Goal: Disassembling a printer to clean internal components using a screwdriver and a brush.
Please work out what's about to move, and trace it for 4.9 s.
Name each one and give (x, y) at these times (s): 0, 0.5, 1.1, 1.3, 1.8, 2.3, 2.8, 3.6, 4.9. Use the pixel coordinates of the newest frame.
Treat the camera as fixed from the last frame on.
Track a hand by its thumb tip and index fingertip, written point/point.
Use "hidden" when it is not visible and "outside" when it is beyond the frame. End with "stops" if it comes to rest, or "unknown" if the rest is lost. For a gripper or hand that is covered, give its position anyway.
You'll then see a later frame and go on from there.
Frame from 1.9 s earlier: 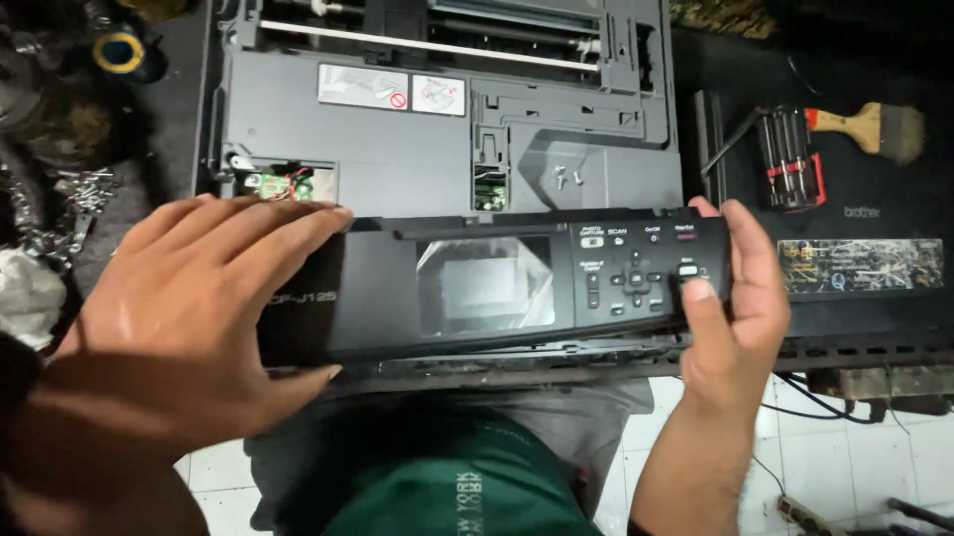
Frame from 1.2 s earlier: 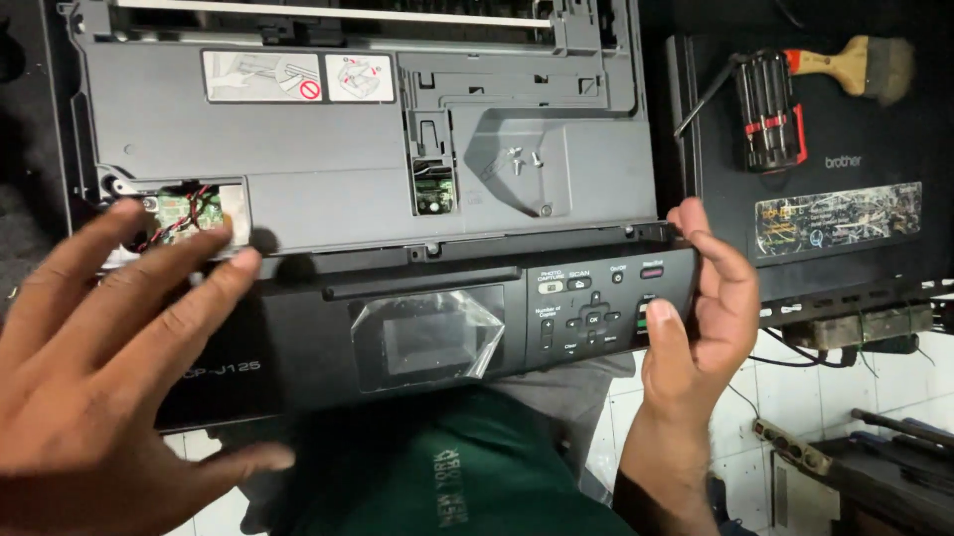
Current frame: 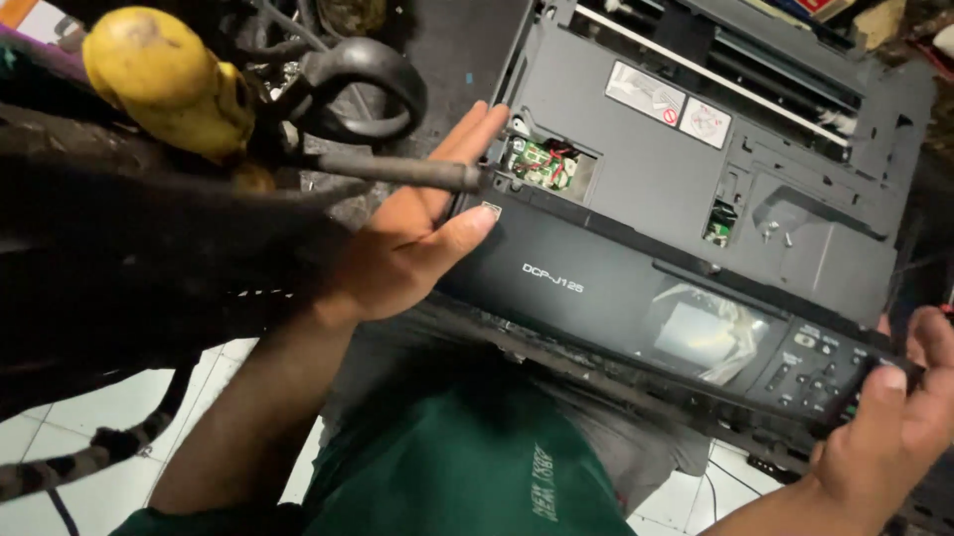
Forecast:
black printer control panel: (674, 322) (668, 313) (677, 311) (680, 313) (696, 315) (703, 321) (681, 311) (677, 306) (707, 317)
left hand: (489, 212)/(499, 115) (572, 372)/(666, 239) (622, 244)/(674, 239) (673, 287)/(723, 250) (687, 273)/(720, 262) (516, 191)/(506, 83) (508, 179)/(483, 88) (628, 380)/(707, 250) (742, 285)/(763, 258)
right hand: (891, 371)/(925, 323) (720, 408)/(855, 299) (704, 365)/(779, 291) (699, 362)/(773, 282) (694, 366)/(765, 284) outside (927, 336)/(913, 281) (706, 401)/(840, 299) (677, 343)/(760, 283)

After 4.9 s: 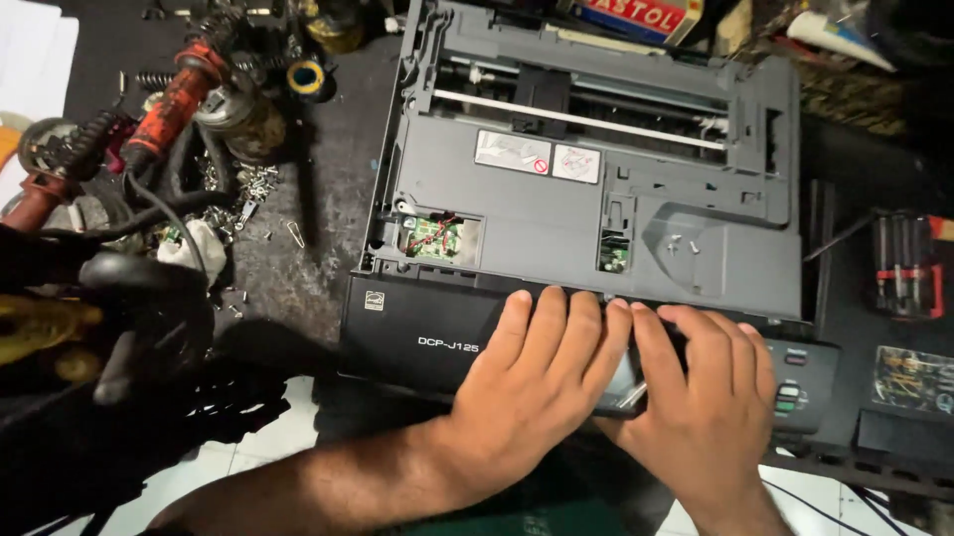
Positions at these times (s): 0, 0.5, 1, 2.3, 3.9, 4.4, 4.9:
black printer control panel: (584, 360) (539, 355) (567, 358) (545, 370) stops
small silver screw: (675, 238) (675, 238) (675, 238) (675, 238) (775, 320) (766, 325) (768, 327)
left hand: (602, 326)/(612, 298) (441, 405)/(477, 263) (473, 342)/(478, 277) (469, 356)/(468, 281) unknown
right hand: (570, 387)/(639, 313) (682, 458)/(794, 371) (756, 397)/(798, 341) (727, 282)/(713, 258) (790, 322)/(785, 322) (789, 328)/(777, 330) (787, 329)/(783, 337)

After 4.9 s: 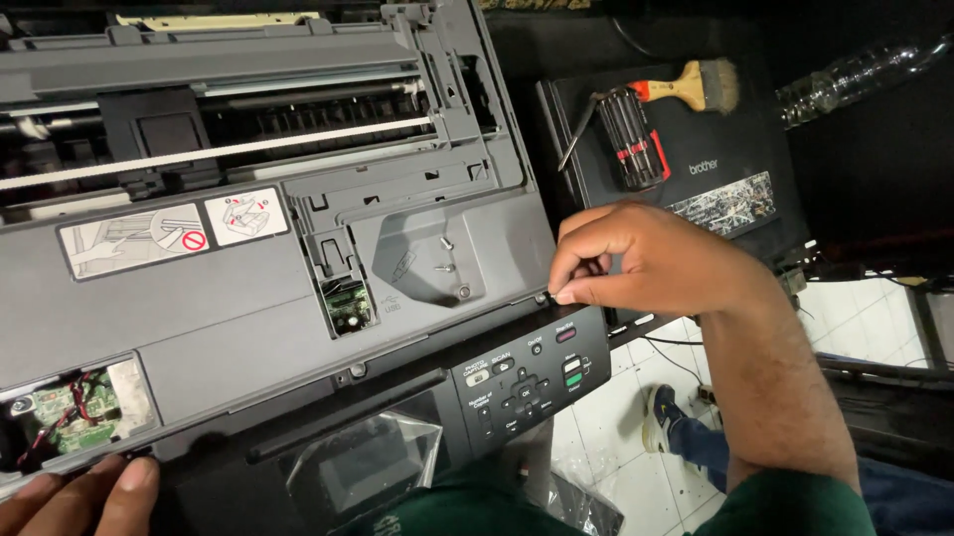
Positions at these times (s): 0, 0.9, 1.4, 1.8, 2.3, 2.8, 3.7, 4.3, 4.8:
red and black multi-bit screwdriver: (632, 138) (632, 138) (695, 145) (901, 184) (694, 187) (921, 168) (752, 190) (743, 196) (742, 241)
left hand: (161, 513)/(132, 458) (187, 513)/(151, 433) outside/(210, 449) (659, 315)/(897, 159) (680, 389)/(727, 299) (624, 321)/(631, 300) (587, 299)/(569, 280) (580, 297)/(552, 286) (592, 327)/(625, 283)
right hand: (560, 297)/(559, 307) (596, 197)/(674, 117) (725, 165)/(743, 128) (951, 262)/outside outside/(887, 62) (873, 220)/(914, 186) (851, 291)/(727, 203) (837, 302)/(721, 209) (738, 319)/(769, 249)

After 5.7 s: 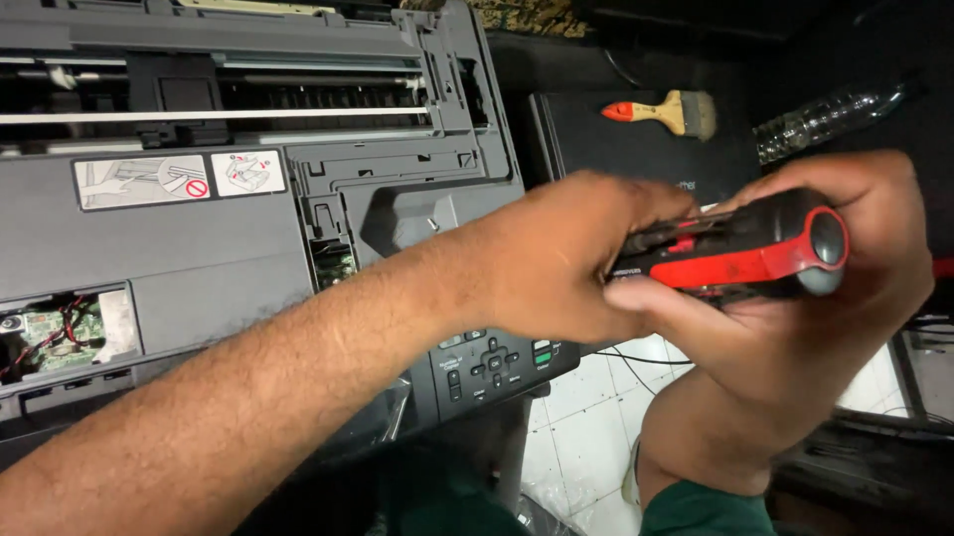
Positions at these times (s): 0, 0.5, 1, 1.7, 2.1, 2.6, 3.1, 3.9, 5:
red and black multi-bit screwdriver: (715, 253) (719, 242) (722, 213) (717, 256) (706, 237) (714, 241) (713, 255) (711, 246) (721, 252)
left hand: (646, 315)/(660, 283) (676, 325)/(670, 273) (652, 307)/(682, 225) (698, 336)/(677, 278) (666, 320)/(669, 257) (658, 324)/(675, 224) (658, 324)/(664, 275) (644, 309)/(657, 277) (668, 327)/(663, 259)
right hand: (592, 275)/(760, 206) (653, 270)/(766, 176) (675, 216)/(774, 130) (653, 327)/(754, 140) (650, 283)/(754, 144) (647, 282)/(756, 164) (663, 294)/(749, 184) (654, 340)/(736, 171) (651, 247)/(762, 183)

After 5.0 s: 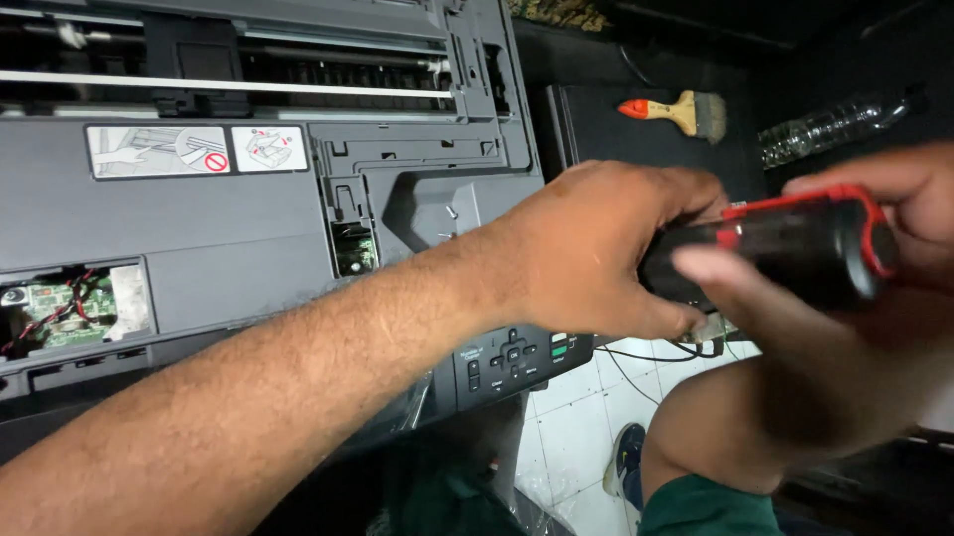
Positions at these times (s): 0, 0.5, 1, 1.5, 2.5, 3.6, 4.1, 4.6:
red and black multi-bit screwdriver: (757, 253) (764, 235) (756, 259) (770, 283) (755, 242) (757, 268) (753, 280) (766, 263)
left hand: (700, 326)/(698, 258) (703, 328)/(711, 241) (690, 316)/(705, 263) (689, 332)/(779, 241) (678, 306)/(701, 280) (677, 322)/(678, 282) (671, 329)/(696, 304) (705, 324)/(689, 289)
right hand: (683, 245)/(801, 186) (713, 231)/(816, 182) (734, 327)/(798, 184) (721, 323)/(723, 236) (734, 392)/(819, 139) (744, 321)/(781, 185) (754, 345)/(823, 221) (720, 251)/(814, 240)

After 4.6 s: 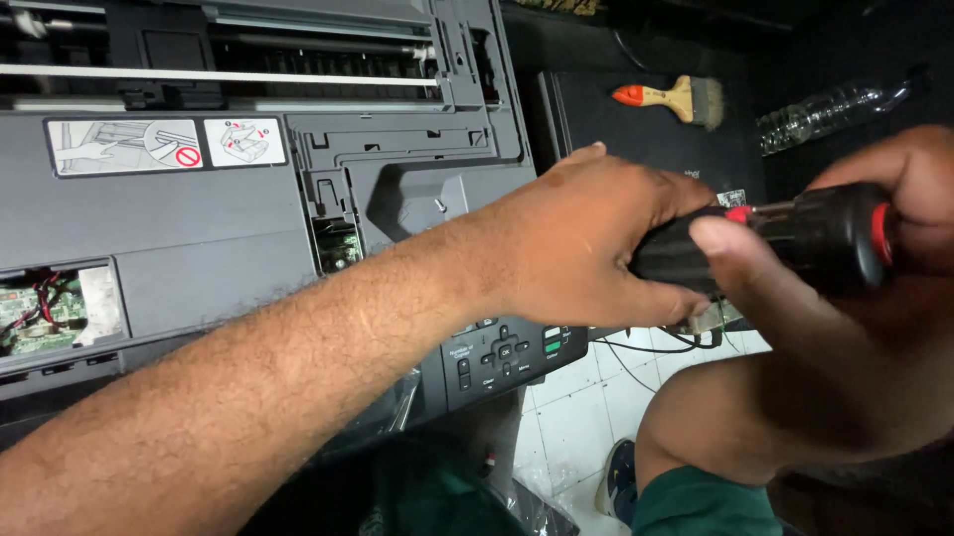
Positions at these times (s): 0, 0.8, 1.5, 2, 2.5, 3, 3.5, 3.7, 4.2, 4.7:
red and black multi-bit screwdriver: (760, 243) (753, 236) (745, 234) (733, 253) (734, 245) (741, 234) (722, 229) (724, 227) (732, 224) (761, 246)
left hand: (697, 308)/(680, 271) (692, 296)/(676, 274) (662, 292)/(673, 260) (662, 304)/(653, 279) (663, 299)/(654, 269) (667, 90)/(639, 114) (419, 193)/(443, 193) (416, 206)/(451, 178) (417, 222)/(451, 180) (459, 192)/(445, 185)
right hand: (712, 231)/(811, 218) (696, 303)/(799, 140) (658, 237)/(776, 170) (696, 294)/(777, 183) (694, 266)/(789, 175) (691, 263)/(811, 142) (693, 268)/(668, 193) (693, 264)/(662, 193) (703, 257)/(665, 199) (765, 278)/(720, 209)

